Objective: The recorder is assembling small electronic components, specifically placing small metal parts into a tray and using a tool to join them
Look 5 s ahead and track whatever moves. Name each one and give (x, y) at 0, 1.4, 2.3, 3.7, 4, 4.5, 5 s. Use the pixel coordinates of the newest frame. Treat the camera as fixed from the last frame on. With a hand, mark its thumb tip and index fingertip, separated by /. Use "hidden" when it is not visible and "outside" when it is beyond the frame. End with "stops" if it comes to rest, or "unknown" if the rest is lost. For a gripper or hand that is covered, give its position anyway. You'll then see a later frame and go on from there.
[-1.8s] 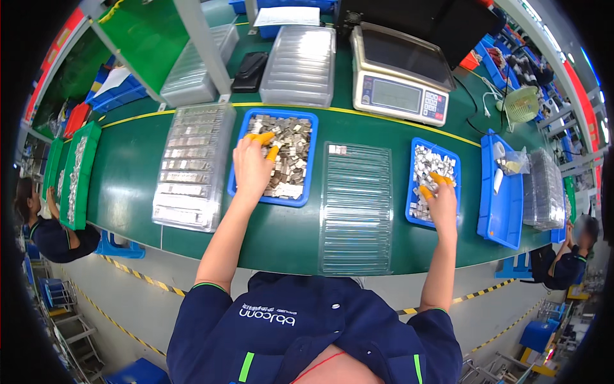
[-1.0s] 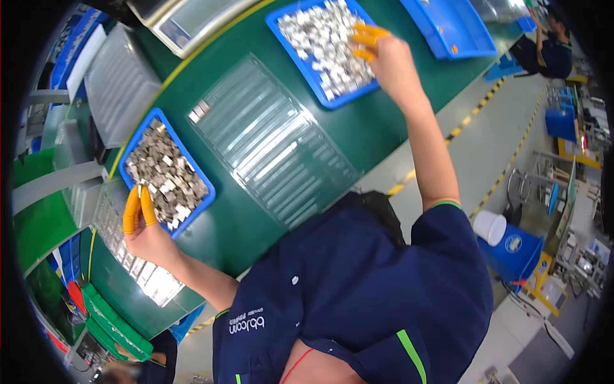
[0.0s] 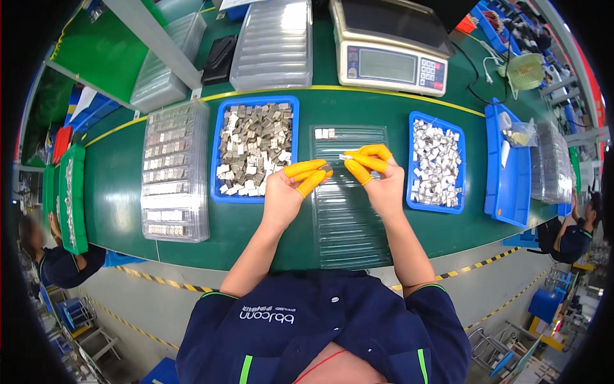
small metal connector shell: (327, 168) (328, 189) (338, 174) (337, 132) stops
small white connector insert: (344, 156) (335, 194) hidden hidden hidden hidden hidden
small white connector insert: hidden hidden hidden hidden hidden (427, 155) (444, 147)
left hand: (320, 175)/(322, 163) (322, 189)/(320, 177) (332, 176)/(325, 180) (312, 176)/(311, 167) (261, 162)/(258, 152) (268, 152)/(259, 144) (272, 148)/(268, 136)
right hand: (351, 167)/(349, 155) (333, 204)/(326, 182) (343, 184)/(341, 168) (350, 134)/(347, 129) (370, 133)/(369, 120) (431, 161)/(437, 154) (442, 154)/(445, 147)

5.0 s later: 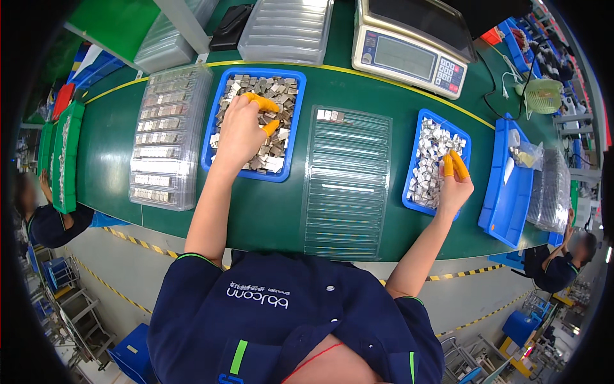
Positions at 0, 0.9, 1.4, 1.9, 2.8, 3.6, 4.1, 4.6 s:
small metal connector shell: hidden (271, 111) (305, 151) (328, 175) (323, 171) (345, 119) stops
small white connector insert: (449, 152) (439, 150) (338, 160) (333, 174) hidden hidden hidden hidden
left hand: (272, 123)/(270, 110) (260, 122)/(265, 116) (309, 159)/(308, 150) (321, 180)/(326, 168) (314, 176)/(319, 168) (353, 155)/(338, 118) (256, 121)/(256, 106) (257, 119)/(251, 110)
right hand: (446, 159)/(450, 152) (438, 156)/(442, 148) (346, 169)/(347, 156) (341, 181)/(340, 169) (328, 179)/(326, 167) (357, 125)/(353, 120) (439, 159)/(445, 150) (442, 164)/(449, 159)

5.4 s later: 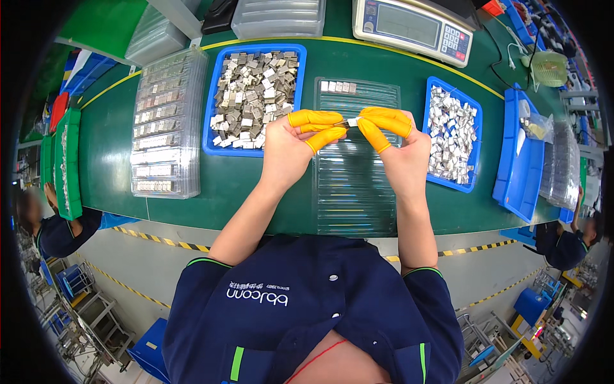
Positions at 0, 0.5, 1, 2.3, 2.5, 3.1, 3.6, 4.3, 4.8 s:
small metal connector shell: (341, 123) (350, 146) (343, 145) (360, 88) stops
small metal connector shell: hidden hidden hidden hidden hidden (265, 75) (308, 103) (335, 120) (353, 155)
small white connector insert: (352, 122) (359, 148) hidden hidden hidden hidden hidden hidden hidden
small white connector insert: hidden hidden hidden hidden (440, 122) (453, 120) (366, 125) (345, 124) (360, 154)
left hand: (338, 133)/(336, 118) (339, 148)/(341, 132) (334, 151)/(339, 137) (266, 82)/(258, 72) (269, 83)/(263, 72) (273, 76)/(265, 72) (291, 109)/(302, 101) (329, 130)/(334, 121) (345, 163)/(348, 155)
right hand: (363, 131)/(365, 117) (362, 152)/(358, 138) (347, 152)/(347, 142) (441, 130)/(449, 122) (444, 129)/(451, 125) (455, 125)/(458, 126) (361, 130)/(368, 117) (355, 135)/(356, 122) (373, 155)/(370, 147)

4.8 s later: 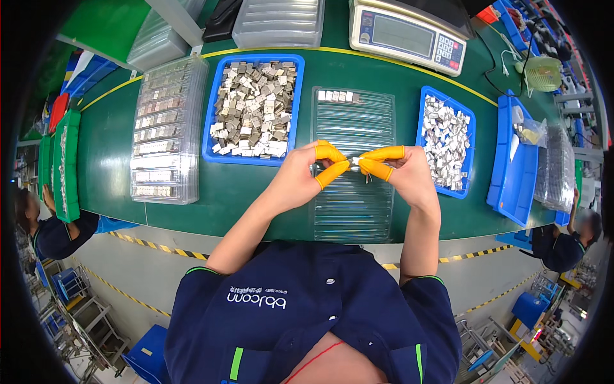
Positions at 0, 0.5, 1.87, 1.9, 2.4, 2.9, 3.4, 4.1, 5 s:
small metal connector shell: (348, 163) (351, 164) (362, 102) stops
left hand: (340, 171)/(343, 163) (338, 171)/(342, 161) (287, 142)/(289, 127) (285, 143)/(287, 128) (326, 132)/(333, 109) (364, 131)/(360, 99) (367, 134)/(360, 99) (345, 124)/(343, 93) (270, 104)/(267, 91)
right hand: (367, 164)/(364, 155) (371, 173)/(370, 161) (375, 104)/(376, 99) (375, 106)/(375, 100) (398, 117)/(401, 109) (383, 109)/(380, 101) (386, 104)/(380, 96) (437, 138)/(443, 131) (460, 126)/(464, 113)

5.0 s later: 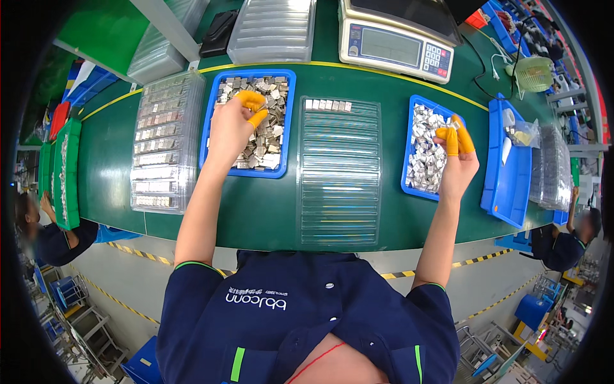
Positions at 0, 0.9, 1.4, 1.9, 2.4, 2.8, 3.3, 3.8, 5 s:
small metal connector shell: (264, 107) (347, 185) (343, 175) (345, 154) (350, 176) (343, 165) (353, 115) stops
small white connector insert: hidden hidden (432, 124) (353, 154) (356, 180) hidden hidden hidden hidden
left hand: (264, 118)/(262, 105) (339, 190)/(344, 182) (338, 184)/(342, 174) (333, 157)/(335, 144) (339, 176)/(343, 156) (337, 172)/(340, 145) (274, 156)/(276, 142) (262, 138)/(260, 124) (308, 139)/(310, 124)
right hand: (450, 133)/(454, 120) (424, 136)/(427, 128) (435, 131)/(441, 122) (361, 161)/(367, 148) (353, 188)/(352, 165) (343, 174)/(344, 161) (365, 121)/(370, 114) (424, 133)/(429, 122) (399, 138)/(402, 125)

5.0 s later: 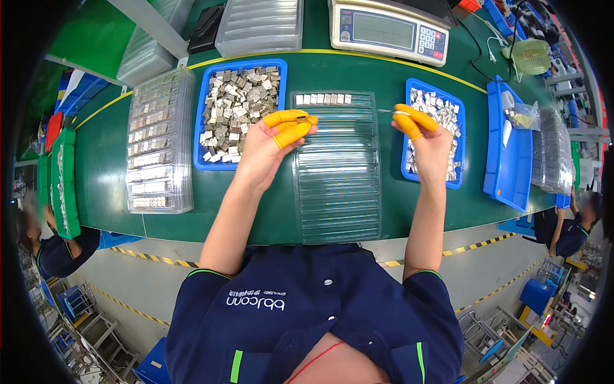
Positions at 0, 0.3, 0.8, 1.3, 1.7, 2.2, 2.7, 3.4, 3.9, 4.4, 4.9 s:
small metal connector shell: (304, 118) (302, 115) (312, 121) (318, 130) (323, 139) (326, 135) (324, 138) (357, 99) (352, 100) stops
small white connector insert: (398, 112) (354, 115) (334, 117) (327, 132) hidden hidden hidden hidden hidden hidden hidden
left hand: (302, 128)/(304, 112) (300, 123)/(305, 109) (299, 126)/(305, 116) (313, 136)/(314, 125) (315, 145)/(317, 132) (318, 136)/(323, 131) (319, 148)/(323, 144) (309, 139)/(306, 122) (251, 136)/(243, 114) (250, 125)/(244, 117) (237, 132)/(238, 121)
right hand: (396, 123)/(398, 109) (354, 124)/(348, 110) (339, 125)/(336, 115) (334, 139)/(336, 124) (327, 153)/(327, 137) (339, 143)/(337, 129) (337, 140)/(334, 127) (376, 105)/(370, 97) (403, 104)/(402, 94) (424, 125)/(429, 118) (430, 125)/(437, 123)

